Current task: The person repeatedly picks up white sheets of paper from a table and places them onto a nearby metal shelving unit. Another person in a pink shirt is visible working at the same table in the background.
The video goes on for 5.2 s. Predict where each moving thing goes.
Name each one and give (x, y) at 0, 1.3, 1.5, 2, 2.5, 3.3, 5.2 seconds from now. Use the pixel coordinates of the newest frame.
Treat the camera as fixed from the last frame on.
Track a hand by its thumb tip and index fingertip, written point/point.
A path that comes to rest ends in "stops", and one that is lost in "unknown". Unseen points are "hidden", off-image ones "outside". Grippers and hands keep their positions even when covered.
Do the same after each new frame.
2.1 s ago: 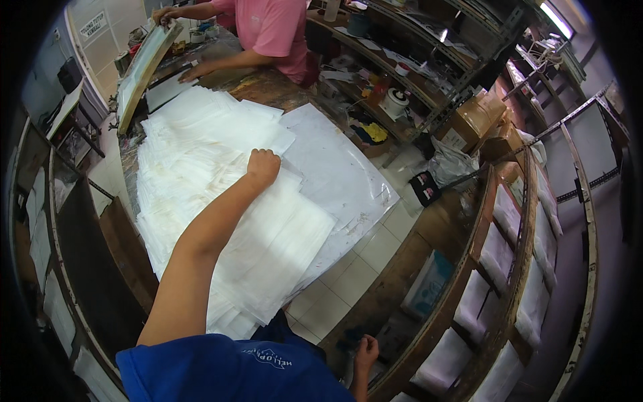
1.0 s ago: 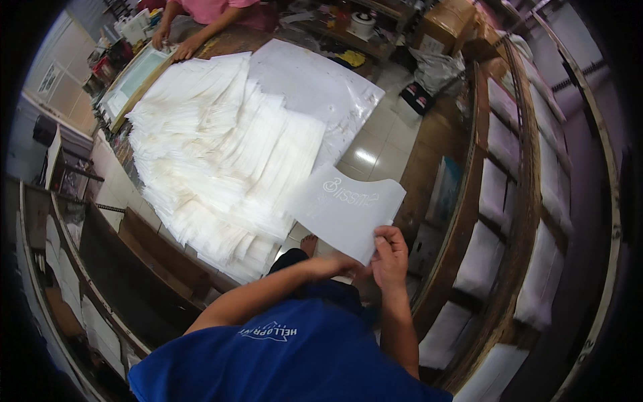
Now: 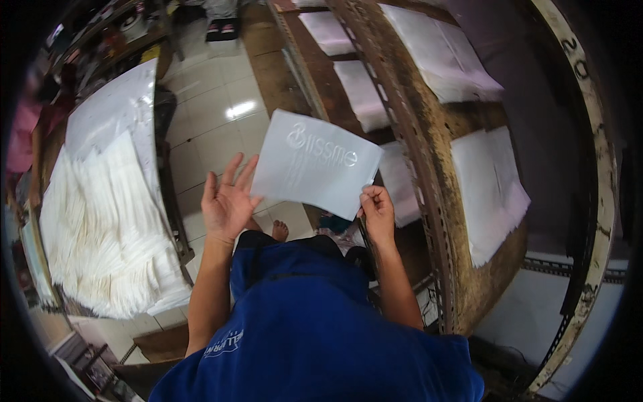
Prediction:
white printed sheet: (316, 164) (397, 183) (398, 183) (405, 188) stops
white printed sheet: hidden hidden hidden (25, 257) (25, 257) (59, 168) outside
left hand: (215, 171)/(246, 158) (231, 215)/(247, 213) (231, 218)/(247, 215) (204, 233)/(214, 220) (73, 165)/(70, 162) (101, 149)/(103, 147) (268, 337)/(274, 328)
right hand: (366, 198)/(366, 192) (418, 209)/(421, 214) (419, 209)/(421, 213) (420, 199)/(424, 200) (280, 211)/(281, 211) (202, 221)/(204, 212) outside

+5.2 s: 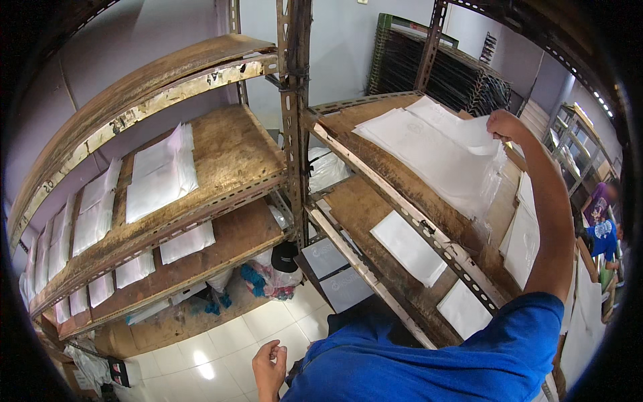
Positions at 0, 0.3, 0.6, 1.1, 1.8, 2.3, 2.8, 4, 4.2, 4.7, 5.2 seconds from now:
white printed sheet: (454, 127) (455, 126) (441, 127) stops
white printed sheet: hidden hidden hidden hidden hidden outside (241, 379) hidden hidden hidden hidden
left hand: (283, 349)/(278, 344) (285, 347)/(280, 342) (286, 358)/(280, 353) outside unknown
right hand: (488, 130)/(489, 130) (497, 134)/(500, 139) (494, 128)/(497, 126) unknown

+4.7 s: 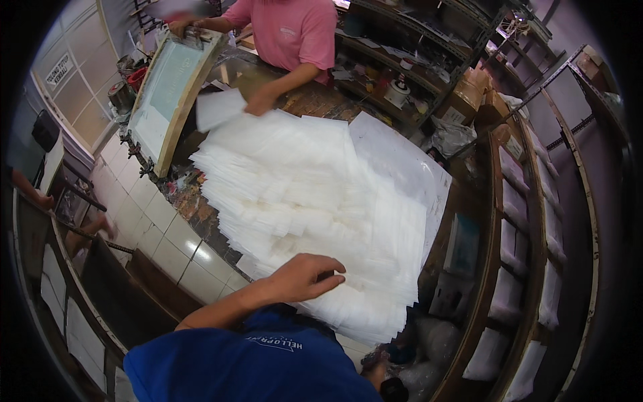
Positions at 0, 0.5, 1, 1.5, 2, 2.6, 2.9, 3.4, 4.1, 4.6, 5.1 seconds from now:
white printed sheet: (221, 109) (221, 109) (358, 150) (414, 198) (437, 360) hidden hidden hidden hidden hidden hidden
left hand: (341, 281)/(342, 272) (377, 160)/(372, 154) (385, 162)/(383, 160) (420, 221)/(421, 218) (387, 376)/(398, 373) (369, 361)/(373, 359) (344, 385)/(348, 383) (328, 381)/(333, 380) (312, 382)/(317, 379) (304, 293)/(305, 287) (321, 190)/(324, 180)
right hand: (382, 354)/(378, 356) (361, 362)/(359, 363) (340, 387)/(336, 388) (428, 332)/(439, 323) (459, 372)/(459, 363) unknown

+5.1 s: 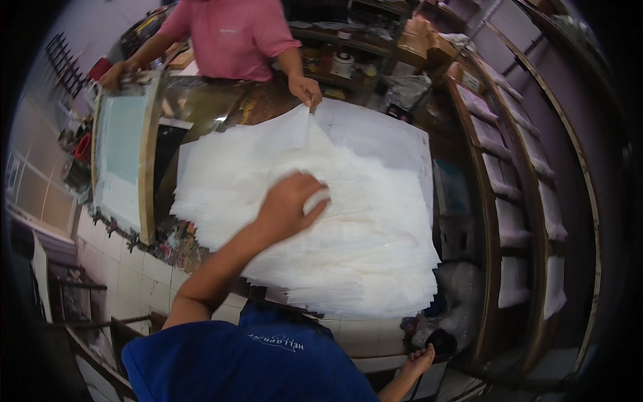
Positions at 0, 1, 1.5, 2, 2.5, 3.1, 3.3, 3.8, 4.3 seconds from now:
white printed sheet: (281, 133) (325, 142) (342, 158) (385, 252) (401, 309) (496, 353) outside hidden hidden
left hand: (325, 201)/(324, 191) (352, 155)/(352, 150) (372, 159)/(368, 154) (363, 324)/(362, 320) (383, 275)/(402, 285) (396, 270)/(406, 271) (480, 353)/(476, 373) unknown
right hand: (433, 347)/(432, 344) (414, 361)/(412, 361) (422, 331)/(424, 324) (396, 283)/(393, 275) (422, 356)/(419, 355) (490, 367)/(499, 356) outside/(537, 398) unknown

